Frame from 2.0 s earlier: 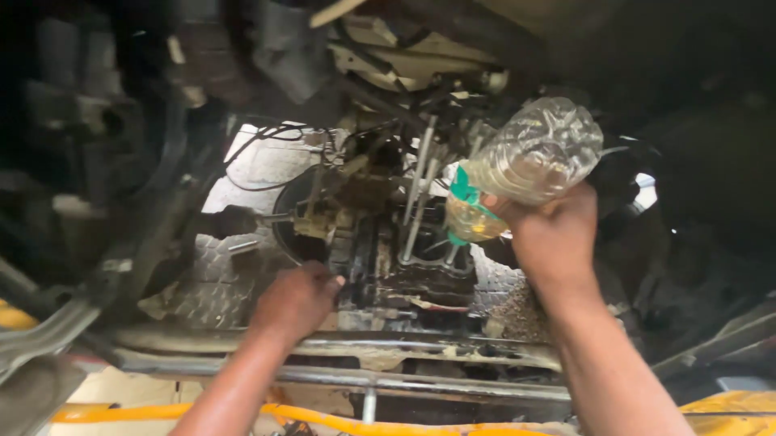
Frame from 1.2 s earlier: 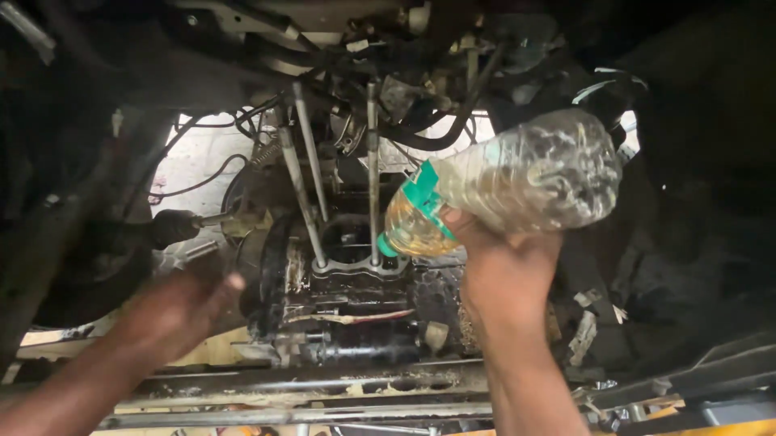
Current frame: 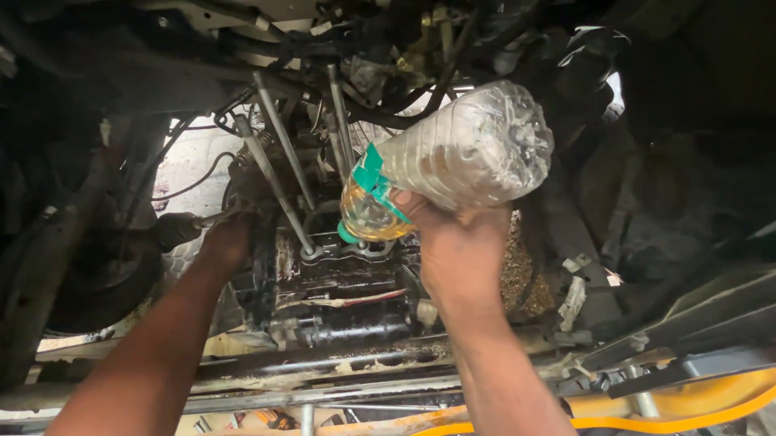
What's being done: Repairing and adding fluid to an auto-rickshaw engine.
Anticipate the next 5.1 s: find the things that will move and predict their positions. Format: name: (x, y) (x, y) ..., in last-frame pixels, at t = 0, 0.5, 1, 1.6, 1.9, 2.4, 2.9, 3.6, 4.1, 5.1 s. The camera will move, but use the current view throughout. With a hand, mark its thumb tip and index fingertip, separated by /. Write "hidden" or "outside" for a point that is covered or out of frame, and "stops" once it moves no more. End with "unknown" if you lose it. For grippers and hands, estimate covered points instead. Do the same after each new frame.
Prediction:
clear plastic bottle with green cap and label: (446, 161) (420, 171) (420, 171) (409, 169) (391, 169) (387, 159) (372, 151) (377, 155) (335, 162) (375, 152)
left hand: (242, 228)/(244, 226) (257, 209)/(246, 218) (268, 216)/(263, 208) (225, 282)/(220, 288) (241, 265)/(235, 245) (274, 228)/(274, 226) (207, 280)/(216, 290) (199, 280)/(209, 290) (200, 280)/(208, 299) (255, 311)/(256, 304)
right hand: (395, 193)/(425, 154) (379, 203)/(394, 168) (378, 200)/(404, 162) (369, 203)/(380, 169) (356, 207)/(370, 170) (352, 203)/(354, 164) (352, 201)/(353, 160) (354, 201)/(357, 163) (324, 198)/(329, 163) (342, 202)/(355, 155)

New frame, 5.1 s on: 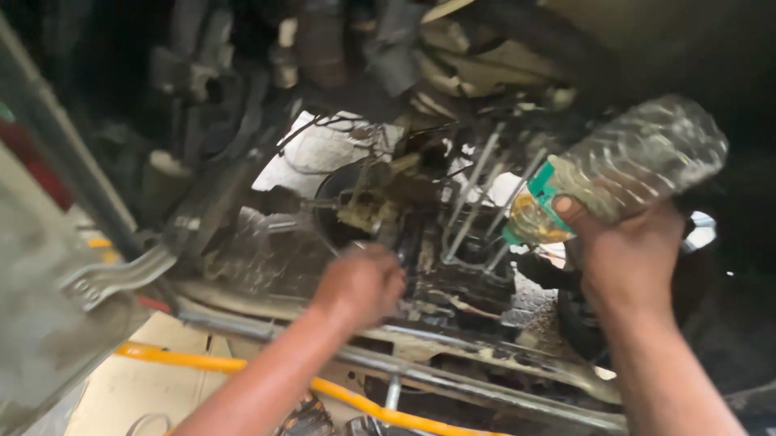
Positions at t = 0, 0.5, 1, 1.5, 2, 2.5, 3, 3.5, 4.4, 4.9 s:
clear plastic bottle with green cap and label: (616, 172) (715, 261) (658, 223) (579, 188) (577, 190) (577, 196) (582, 198) (592, 198) (588, 206) (586, 208)
left hand: (404, 275)/(398, 271) (488, 283)/(478, 280) (468, 263)/(472, 260) (445, 280)/(441, 278) (438, 286)/(437, 283) (432, 282)/(432, 274) (460, 198)/(469, 212) (490, 179)/(503, 221) (486, 195)/(461, 224) (501, 233)/(493, 205)
right hand: (563, 202)/(591, 170) (677, 259)/(700, 238) (638, 224)/(649, 210) (563, 199)/(564, 189) (555, 206)/(559, 183) (556, 210)/(562, 192) (558, 210)/(569, 194) (566, 216)/(574, 197) stops

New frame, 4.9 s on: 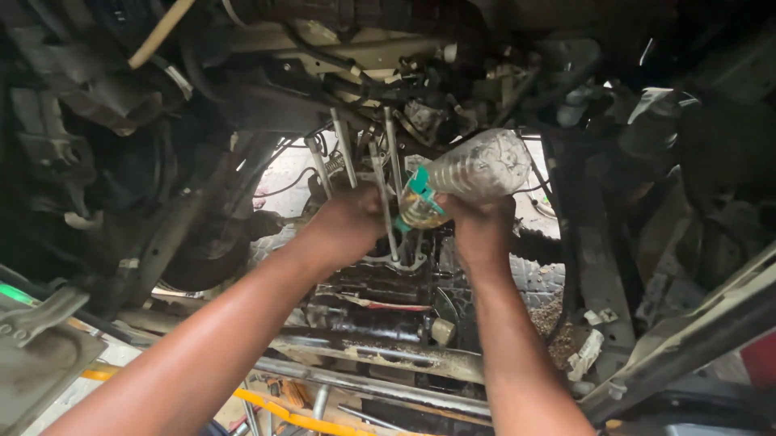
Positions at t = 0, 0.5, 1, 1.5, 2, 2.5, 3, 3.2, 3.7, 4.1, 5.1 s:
clear plastic bottle with green cap and label: (463, 178) (469, 171) (496, 176) (404, 180) (374, 156) (371, 149) (367, 149) (364, 150) (372, 142) (367, 140) (390, 172)
left hand: (378, 222)/(378, 194) (361, 268)/(366, 258) (338, 278)/(355, 239) (294, 216)/(293, 207) (301, 216)/(294, 196) (299, 199)/(294, 209) (313, 204)/(314, 197) (312, 207)/(311, 203) (296, 197)/(296, 197) (309, 206)/(303, 200) (306, 243)/(313, 213)
right hand: (439, 196)/(447, 172) (446, 188)/(464, 170) (468, 193)/(492, 169) (381, 206)/(399, 169) (351, 188)/(361, 160) (351, 183)/(360, 152) (348, 181)/(356, 149) (348, 180)/(349, 152) (356, 178)/(359, 146) (347, 173)/(347, 143) (360, 199)/(375, 168)

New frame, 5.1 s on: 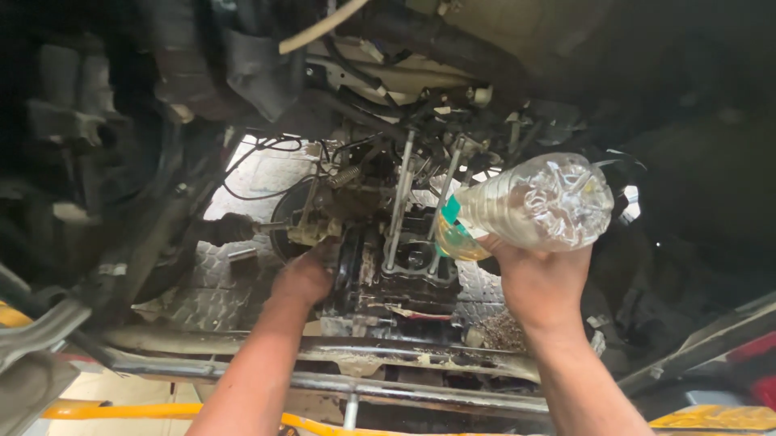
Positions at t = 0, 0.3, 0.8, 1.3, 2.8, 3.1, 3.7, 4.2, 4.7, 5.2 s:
clear plastic bottle with green cap and label: (521, 208) (508, 219) (380, 281) (392, 254) (402, 239) (405, 236) stops
left hand: (328, 269)/(332, 236) (340, 270)/(330, 238) (407, 279)/(398, 251) (403, 263)/(408, 242) (409, 248)/(405, 231) (411, 245)/(404, 225) (422, 239)/(414, 221) (415, 233)/(411, 214) (412, 236)/(410, 221) (419, 238)/(419, 219)
right hand: (478, 232)/(504, 203) (471, 243)/(494, 210) (471, 266)/(474, 221) (445, 240)/(445, 253) (454, 256)/(447, 251) (451, 257)/(444, 259) (444, 258)/(435, 263) (447, 254)/(439, 249) (447, 249)/(440, 259) (444, 252)/(442, 264)

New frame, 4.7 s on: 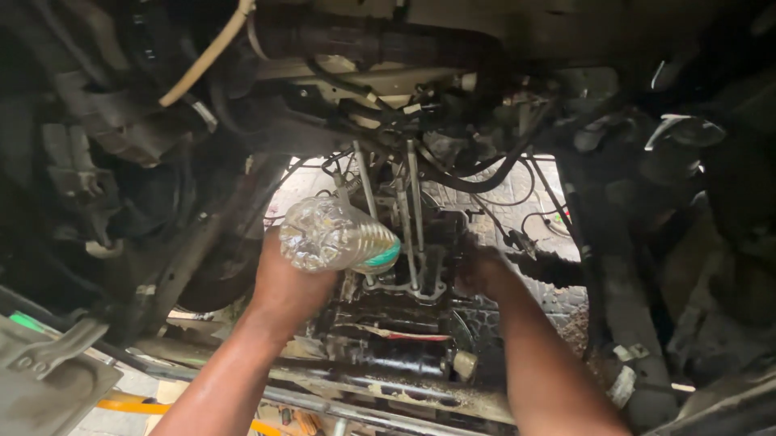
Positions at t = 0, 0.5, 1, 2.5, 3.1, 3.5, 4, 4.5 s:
clear plastic bottle with green cap and label: (339, 240) (338, 239) (346, 241) (342, 244) (407, 194) (465, 183) (433, 194) (412, 188)
left hand: (352, 242)/(352, 226) (360, 243)/(358, 223) (359, 248)/(351, 229) (345, 256)/(343, 233) (392, 253)/(386, 202) (447, 222)/(439, 183) (430, 230)/(420, 198) (422, 224)/(405, 201)
right hand: (462, 240)/(456, 250) (462, 242)/(461, 255) (464, 246)/(459, 247) (479, 244)/(472, 246) (473, 239)/(465, 240) (482, 228)/(488, 229) (462, 311)/(450, 287) (462, 319)/(438, 282)

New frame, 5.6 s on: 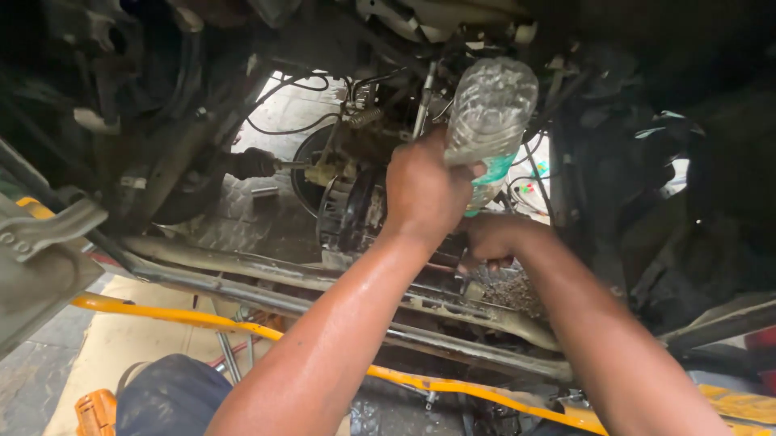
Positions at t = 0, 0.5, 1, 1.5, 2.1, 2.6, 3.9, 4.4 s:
clear plastic bottle with green cap and label: (487, 131) (471, 137) (465, 131) (466, 124) (543, 107) (558, 104) hidden hidden
left hand: (479, 162)/(472, 136) (470, 169)/(460, 139) (467, 165)/(462, 134) (468, 160)/(460, 132) (520, 153)/(517, 127) (473, 160)/(449, 142) (273, 267)/(269, 272) unknown
right hand: (472, 265)/(455, 232) (479, 263)/(465, 237) (487, 270)/(474, 247) (488, 266)/(481, 249) (507, 182)/(543, 103) (520, 129)/(549, 87) unknown

